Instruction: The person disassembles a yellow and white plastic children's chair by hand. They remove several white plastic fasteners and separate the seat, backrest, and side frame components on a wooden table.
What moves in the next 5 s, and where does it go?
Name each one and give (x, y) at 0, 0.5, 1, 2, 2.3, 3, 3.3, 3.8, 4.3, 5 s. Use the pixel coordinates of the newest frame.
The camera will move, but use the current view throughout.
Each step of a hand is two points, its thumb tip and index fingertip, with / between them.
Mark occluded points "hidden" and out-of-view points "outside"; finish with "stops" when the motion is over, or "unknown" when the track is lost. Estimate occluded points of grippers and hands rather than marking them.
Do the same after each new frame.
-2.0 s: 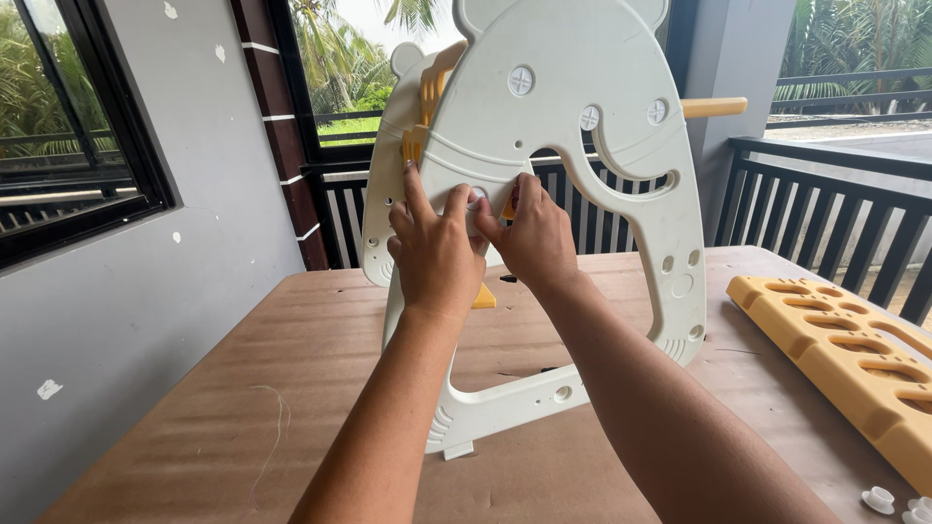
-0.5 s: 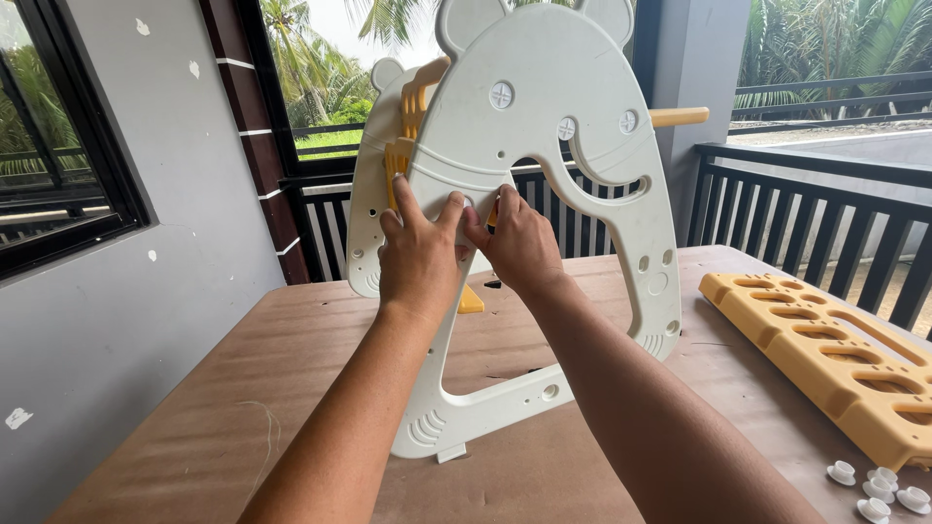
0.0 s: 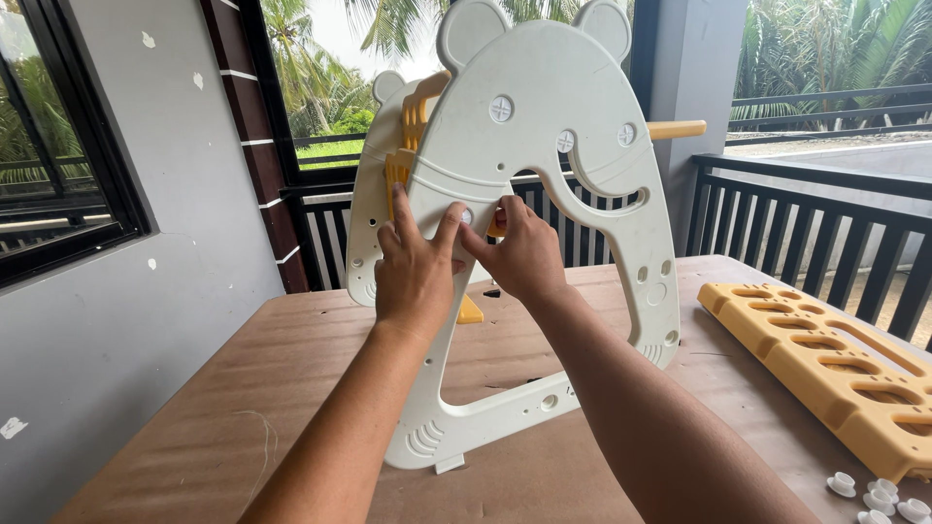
right hand: (462, 231)/(499, 213) (464, 234)/(500, 222) (471, 226)/(506, 215) (478, 216)/(502, 215) (476, 224)/(505, 214) (473, 224)/(504, 218) (472, 225)/(502, 216) (469, 230)/(502, 223) (466, 233)/(498, 220) (481, 210)/(497, 214)

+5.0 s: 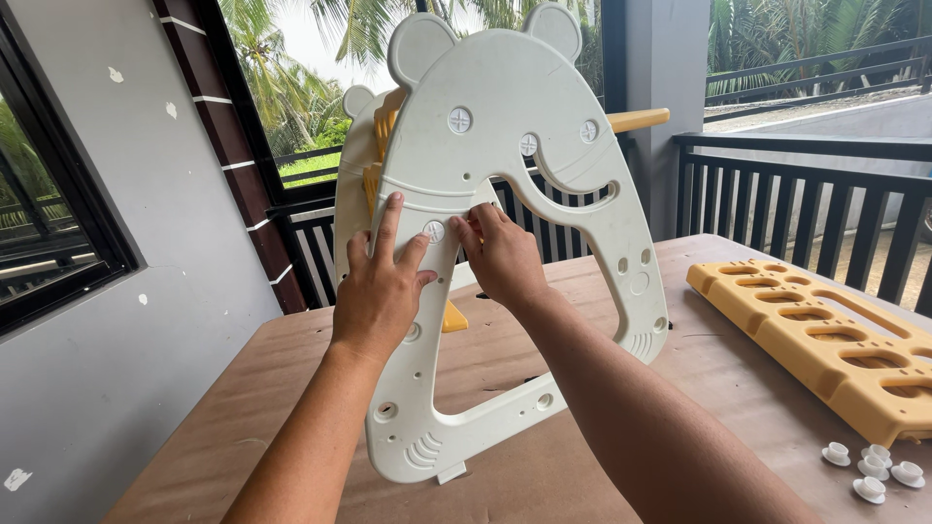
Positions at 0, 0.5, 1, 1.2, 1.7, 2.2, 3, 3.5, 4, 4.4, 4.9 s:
left hand: (437, 281)/(431, 231) (437, 278)/(428, 224) (430, 280)/(436, 228) (433, 277)/(423, 229) (434, 274)/(425, 227) (434, 278)/(428, 226) (431, 281)/(443, 227) (442, 290)/(451, 224) (435, 286)/(431, 208) (439, 283)/(407, 207) (441, 282)/(410, 211)
right hand: (453, 221)/(470, 222) (437, 244)/(467, 222) (440, 245)/(471, 235) (450, 227)/(465, 230) (447, 229)/(465, 231) (444, 238)/(468, 231) (449, 238)/(445, 213) (442, 242)/(459, 218) (447, 243)/(458, 220) (439, 238)/(453, 232) (442, 236)/(455, 233)

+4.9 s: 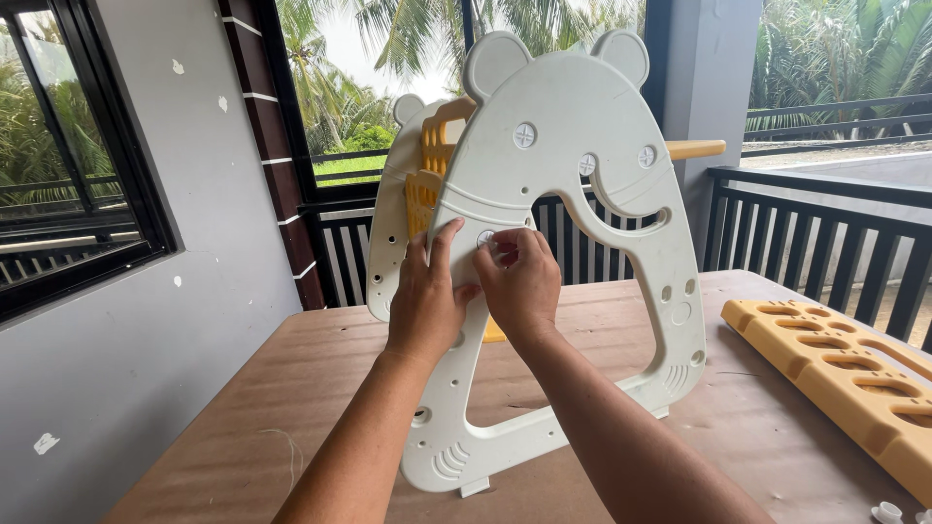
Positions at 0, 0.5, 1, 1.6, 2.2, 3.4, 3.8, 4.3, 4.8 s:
left hand: (479, 290)/(459, 219) (475, 292)/(459, 224) (473, 290)/(486, 229) (477, 289)/(487, 240) (474, 288)/(480, 236) (469, 296)/(484, 233) (471, 293)/(465, 220) (469, 259)/(464, 223) (467, 258)/(467, 232)
right hand: (486, 246)/(497, 244) (485, 248)/(488, 240) (484, 253)/(514, 233) (488, 247)/(513, 226) (502, 234)/(520, 215) (479, 252)/(503, 225) (494, 246)/(525, 211) (501, 246)/(509, 224) (484, 246)/(497, 238)

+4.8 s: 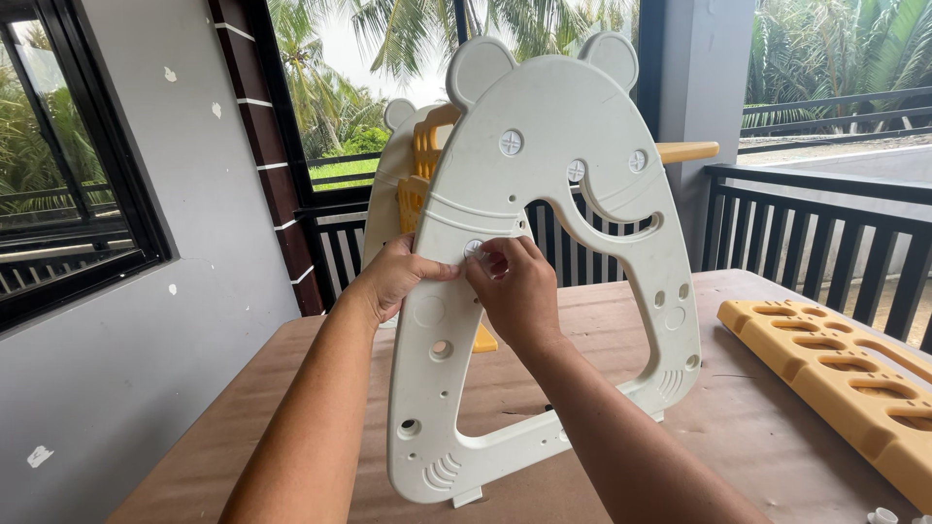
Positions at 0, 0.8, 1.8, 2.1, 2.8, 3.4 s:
left hand: (454, 271)/(455, 243) (463, 271)/(435, 218) (458, 284)/(481, 250) (464, 281)/(448, 234) (466, 301)/(462, 233) (466, 303)/(459, 235)

